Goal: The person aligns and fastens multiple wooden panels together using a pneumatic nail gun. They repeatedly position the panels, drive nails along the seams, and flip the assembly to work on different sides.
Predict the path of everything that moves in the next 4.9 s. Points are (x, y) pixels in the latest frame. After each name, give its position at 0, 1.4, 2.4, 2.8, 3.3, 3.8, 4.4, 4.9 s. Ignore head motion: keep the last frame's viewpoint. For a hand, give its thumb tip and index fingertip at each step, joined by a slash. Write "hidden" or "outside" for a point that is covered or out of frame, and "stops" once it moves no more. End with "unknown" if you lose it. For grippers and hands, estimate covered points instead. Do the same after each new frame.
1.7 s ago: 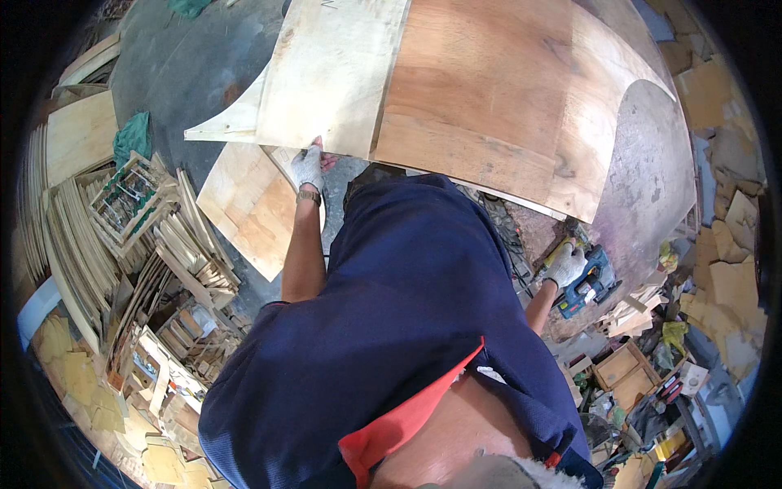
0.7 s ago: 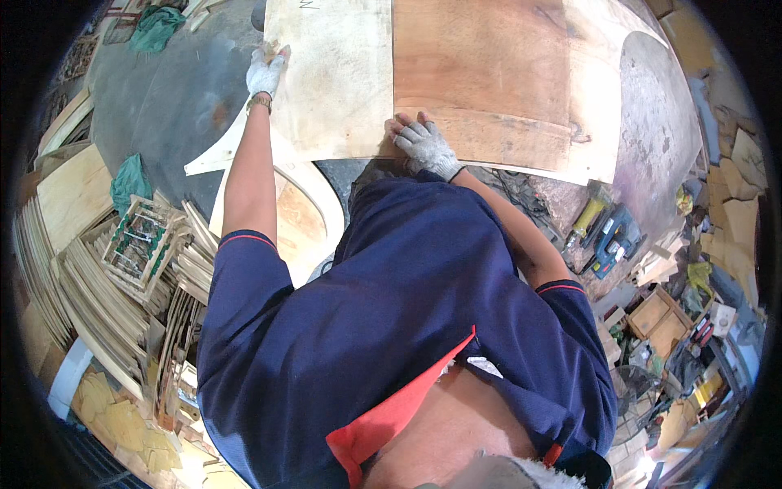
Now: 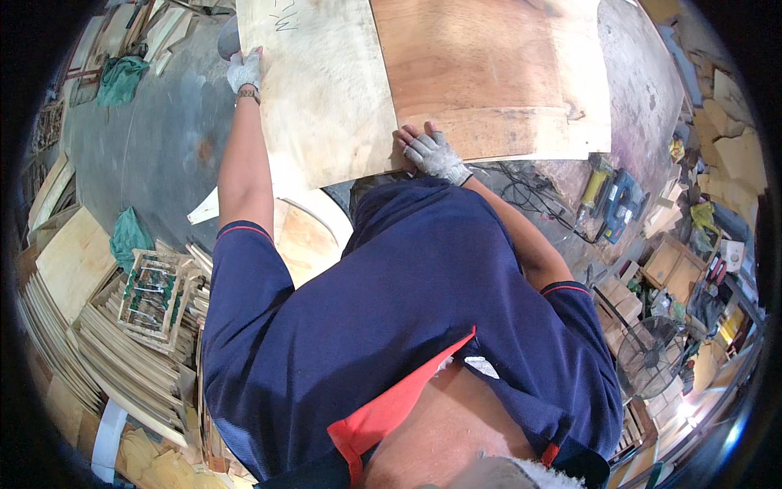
pneumatic nail gun: (594, 183) (598, 180) (450, 198) (428, 191) (424, 189) (446, 150) (451, 73) (456, 74)
pale plywood panel with marker writing: (318, 86) (315, 66) (324, 88) (325, 91) (326, 89) (324, 63) (321, 66) (325, 59)
left hand: (259, 49)/(244, 49) (387, 83)/(353, 39) (405, 85)/(374, 38) (411, 88)/(377, 40) (413, 86)/(382, 37) (391, 56)/(363, 27) (277, 17)/(248, 38) (289, 15)/(246, 32)
right hand: (414, 157)/(401, 145) (579, 173)/(594, 177) (437, 201)/(443, 193) (420, 199)/(429, 187) (419, 198)/(429, 190) (441, 160)/(451, 153) (443, 85)/(456, 74) (447, 80)/(457, 71)

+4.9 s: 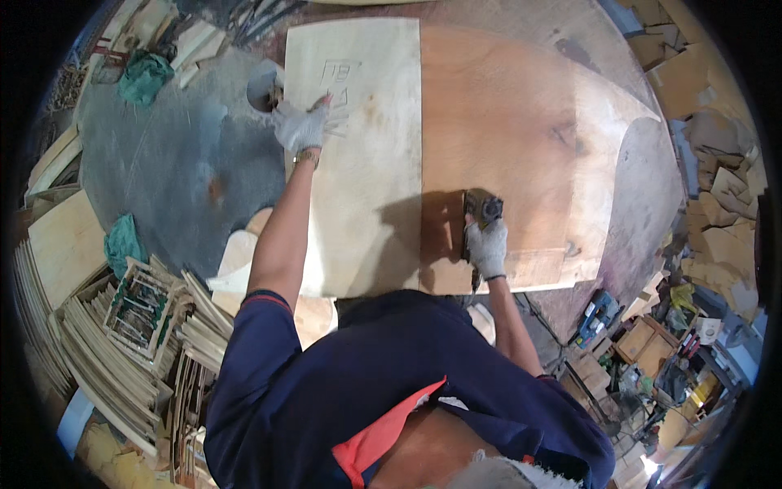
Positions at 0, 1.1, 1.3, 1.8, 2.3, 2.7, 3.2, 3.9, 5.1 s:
pneumatic nail gun: (480, 220) (489, 212) (487, 200) (467, 65) (471, 69) (464, 90) (458, 69) (458, 71) (453, 44)
pale plywood panel with marker writing: (357, 153) (351, 174) (363, 163) (370, 150) (369, 161) (361, 167) (353, 151) (349, 156) (372, 152)
left hand: (330, 97)/(283, 103) (323, 93)/(273, 91) (335, 100)/(285, 105) (338, 100)/(293, 107) (340, 99)/(293, 109) (337, 98)/(284, 103) (410, 38)/(391, 26) (294, 30)/(267, 35) (344, 42)/(295, 53)
right hand: (469, 215)/(479, 203) (483, 208)/(487, 202) (480, 196)/(491, 188) (455, 57)/(464, 49) (467, 56)/(469, 56) (463, 52)/(464, 44) (450, 60)/(466, 53) (452, 61)/(465, 57) (446, 36)/(448, 33)

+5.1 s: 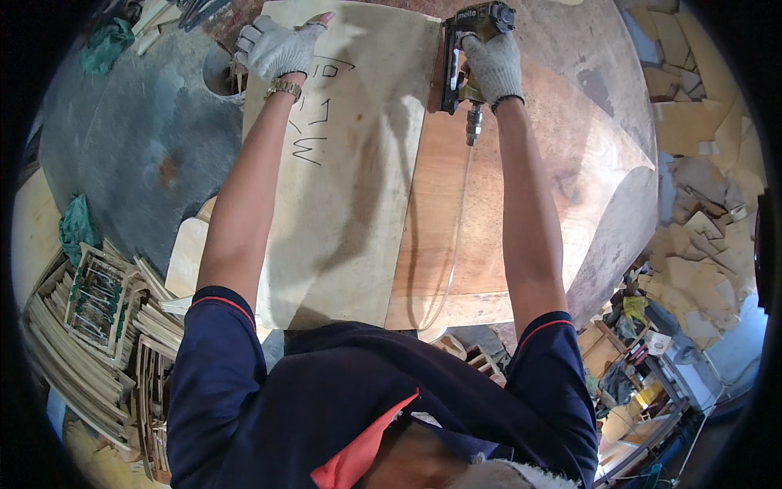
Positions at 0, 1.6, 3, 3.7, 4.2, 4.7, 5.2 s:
pneumatic nail gun: (472, 49) (469, 67) (463, 136) (457, 170) (451, 202) (445, 228) (436, 260)
pale plywood panel with marker writing: (346, 159) (354, 177) (356, 188) (354, 182) (349, 184) (348, 188) (346, 191)
left hand: (332, 20)/(267, 27) (330, 19)/(270, 17) (355, 157)/(319, 118) stops
right hand: (467, 37)/(468, 33) (458, 57)/(461, 54) (456, 121)/(458, 119) (452, 161)/(453, 154) (444, 195)/(445, 189) (437, 224)/(439, 217) (429, 257)/(431, 251)

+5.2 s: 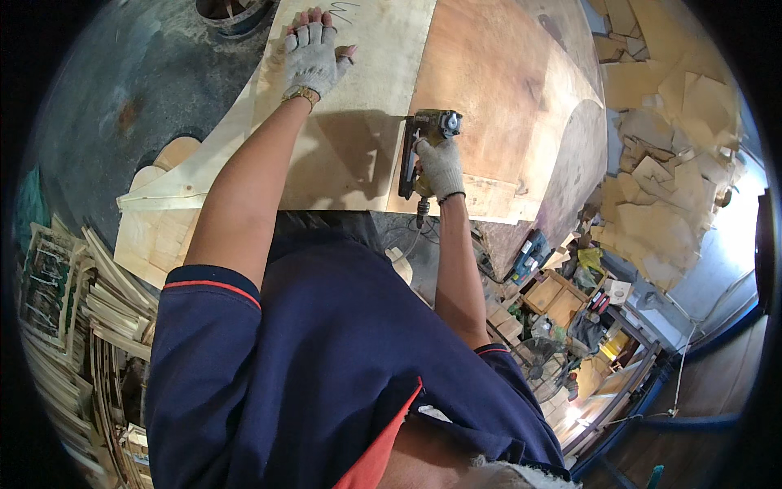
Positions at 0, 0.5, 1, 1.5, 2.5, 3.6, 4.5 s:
pneumatic nail gun: (426, 144) (419, 177) (414, 193) (406, 215) (469, 218) (561, 214) (561, 214)
pale plywood panel with marker writing: (339, 82) (338, 85) (336, 87) (336, 89) (325, 57) (332, 54) (391, 114)
large brown plywood panel: (491, 108) (491, 108) (491, 108) (491, 108) (491, 108) (495, 115) (533, 162)
right hand: (420, 141)/(420, 140) (411, 176)/(412, 174) (404, 194)/(405, 191) (396, 217)/(399, 213) (451, 206)/(456, 200) (530, 184)/(522, 191) (587, 222)/(587, 210)

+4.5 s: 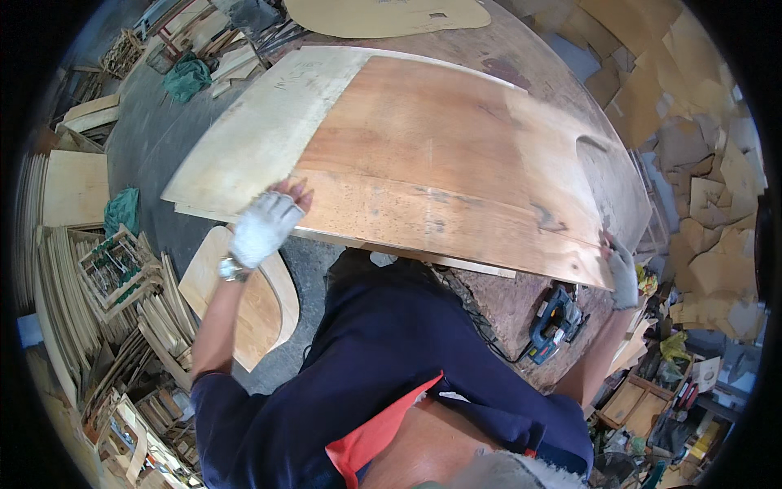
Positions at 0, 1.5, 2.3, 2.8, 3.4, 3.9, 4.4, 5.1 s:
pneumatic nail gun: (576, 254) (576, 254) (576, 254) (576, 254) (574, 257) (484, 249) (384, 288) (376, 282)
pale plywood panel with marker writing: (269, 128) (181, 61) (258, 195) (284, 178) (283, 183) (292, 190) (298, 208) (301, 205)
large brown plywood panel: (446, 159) (430, 88) (418, 165) (428, 159) (424, 154) (428, 160) (425, 147) (425, 147)
left hand: (287, 220)/(304, 199) (153, 138)/(166, 138) (218, 206)/(220, 221) (279, 219)/(252, 202) (291, 235)/(259, 214) (343, 199)/(313, 161) (359, 210)/(328, 165) (367, 209)/(335, 163)
right hand: (608, 249)/(607, 237) (614, 130)/(603, 135) (523, 127)/(536, 132) (544, 218)/(555, 221) (567, 254)/(584, 250) (482, 252)/(488, 245) (381, 298)/(392, 294) (378, 292)/(390, 288)

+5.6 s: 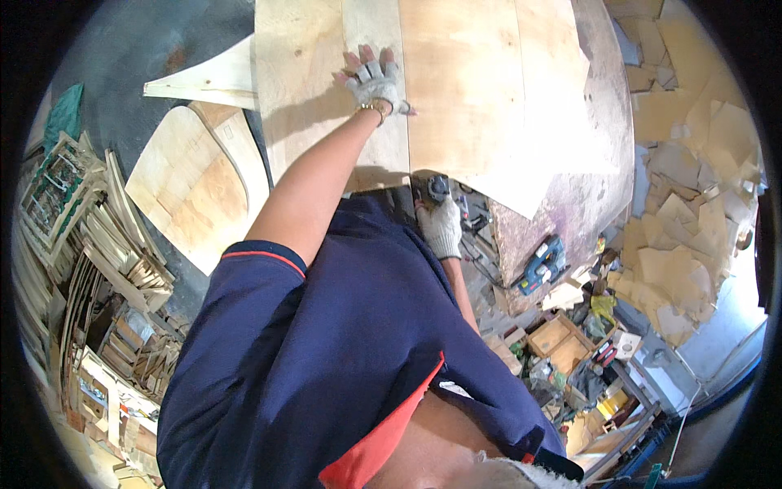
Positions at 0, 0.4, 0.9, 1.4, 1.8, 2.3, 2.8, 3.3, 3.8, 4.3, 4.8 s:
pneumatic nail gun: (429, 196) (473, 149) outside outside outside outside outside outside (426, 15) (427, 34) (426, 44)
pale plywood panel with marker writing: (332, 79) (329, 61) (334, 60) (339, 54) (341, 56) (341, 56) (343, 59) (344, 62) (344, 68) (341, 72) (343, 77)
left hand: (414, 113)/(387, 51) (318, 98)/(274, 86) (301, 154)/(296, 157) (309, 158)/(307, 165) (311, 163)/(308, 168) (309, 160)/(308, 168) (303, 156)/(300, 161) (292, 158)/(287, 163) (275, 160)/(275, 165) (263, 153)/(279, 156) (263, 149)/(277, 154)
right hand: (419, 203)/(435, 188) (459, 147)/(466, 136) outside outside outside outside outside outside (429, 16)/(427, 15) (427, 39)/(427, 36) (432, 49)/(430, 49)

